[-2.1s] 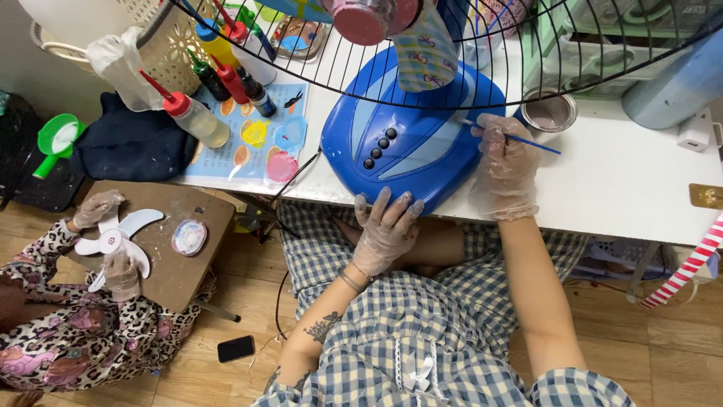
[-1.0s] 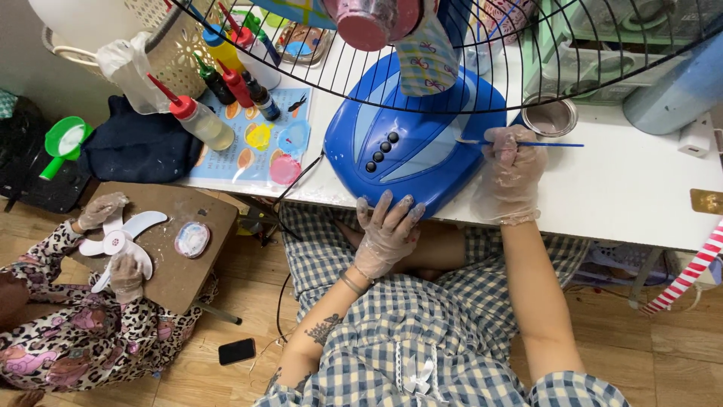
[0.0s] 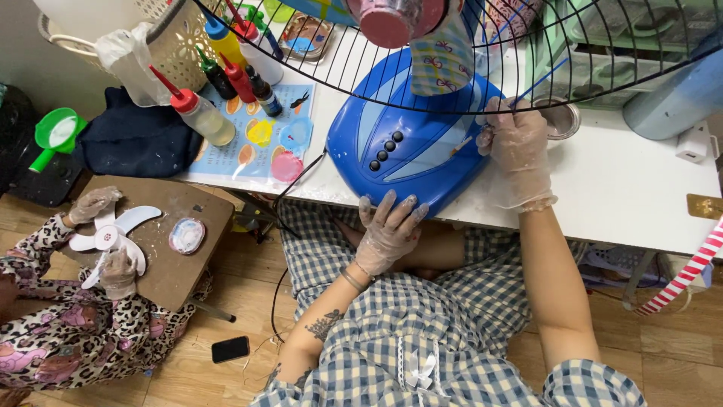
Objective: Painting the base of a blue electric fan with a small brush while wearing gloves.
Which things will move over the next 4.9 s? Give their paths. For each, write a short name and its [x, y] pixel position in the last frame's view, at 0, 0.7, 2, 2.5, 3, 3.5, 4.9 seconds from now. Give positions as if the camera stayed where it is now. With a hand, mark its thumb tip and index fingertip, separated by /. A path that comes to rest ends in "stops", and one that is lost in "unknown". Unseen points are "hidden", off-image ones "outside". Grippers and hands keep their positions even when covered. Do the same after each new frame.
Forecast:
small blue-handled paintbrush: [511, 105] [518, 126] [522, 120] [522, 119] [517, 120] [505, 133] [547, 193]
right hand: [491, 99]/[487, 120] [498, 121]/[492, 132] [501, 115]/[497, 135] [501, 113]/[499, 134] [501, 115]/[493, 136] [488, 127]/[480, 140] [554, 182]/[532, 185]

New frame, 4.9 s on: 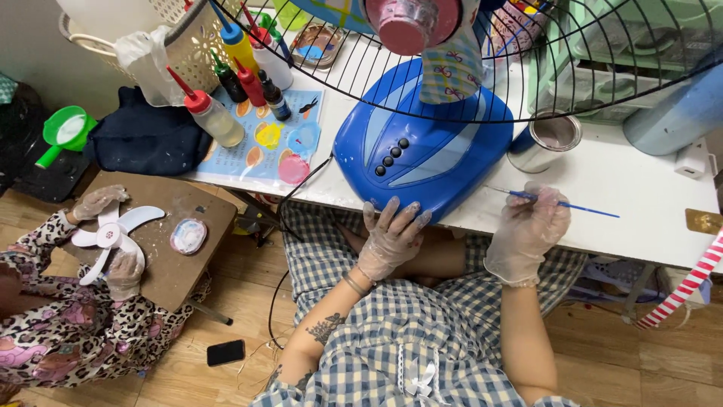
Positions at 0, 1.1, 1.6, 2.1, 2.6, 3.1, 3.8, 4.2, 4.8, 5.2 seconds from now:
small blue-handled paintbrush: [550, 201] [536, 203] [504, 199] [527, 187] [534, 162] [446, 230] [306, 112] [312, 120] [307, 114] [338, 175]
blue electric fan: [428, 122] [428, 122] [430, 125] [443, 130] [438, 135] [430, 139] [433, 134] stops
left hand: [417, 226]/[428, 211] [377, 164]/[352, 131] [367, 116]/[347, 107] [389, 168]/[358, 146] [412, 231]/[362, 184] [410, 232]/[355, 175] [404, 242]/[380, 187] [406, 236]/[383, 187] [410, 236]/[385, 181] [410, 245]/[386, 191]
right hand: [558, 191]/[536, 192] [529, 185]/[505, 208] [486, 192]/[483, 201] [536, 170]/[512, 195] [547, 150]/[526, 165] [418, 221]/[418, 211] [299, 111]/[301, 119] [302, 119]/[310, 129] [299, 114]/[300, 118] [318, 172]/[314, 166]

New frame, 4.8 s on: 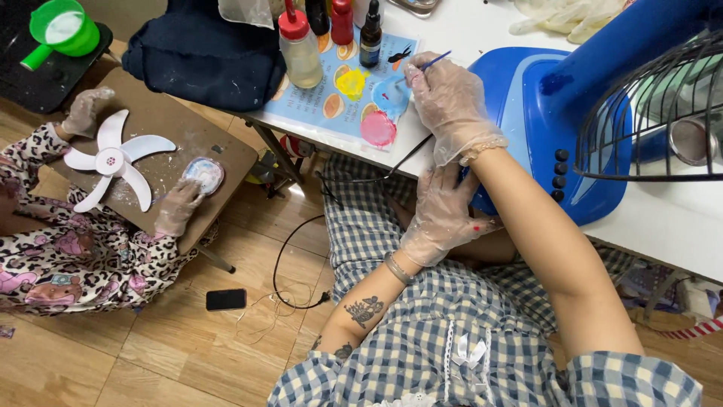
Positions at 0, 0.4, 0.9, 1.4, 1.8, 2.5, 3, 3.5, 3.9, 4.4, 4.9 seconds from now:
small blue-handled paintbrush: [420, 69] [471, 152] [576, 142] [565, 143] [575, 146] [587, 168] outside outside [689, 158] [444, 88] [427, 56]
left hand: [500, 226]/[480, 162] [497, 235]/[477, 172] [515, 228]/[490, 151] [515, 228]/[486, 149] [515, 228]/[487, 149] [516, 228]/[488, 152] [517, 227]/[494, 166] [517, 228]/[490, 164] [514, 227]/[489, 161] [503, 223]/[480, 157] [490, 228]/[475, 169]
right hand: [413, 68]/[407, 72] [448, 144]/[442, 136] [557, 136]/[550, 120] [570, 138]/[567, 126] [593, 139]/[589, 132] [619, 158]/[610, 158] [722, 132]/[712, 159] outside [647, 141]/[655, 146] [444, 80]/[442, 83] [420, 55]/[420, 65]

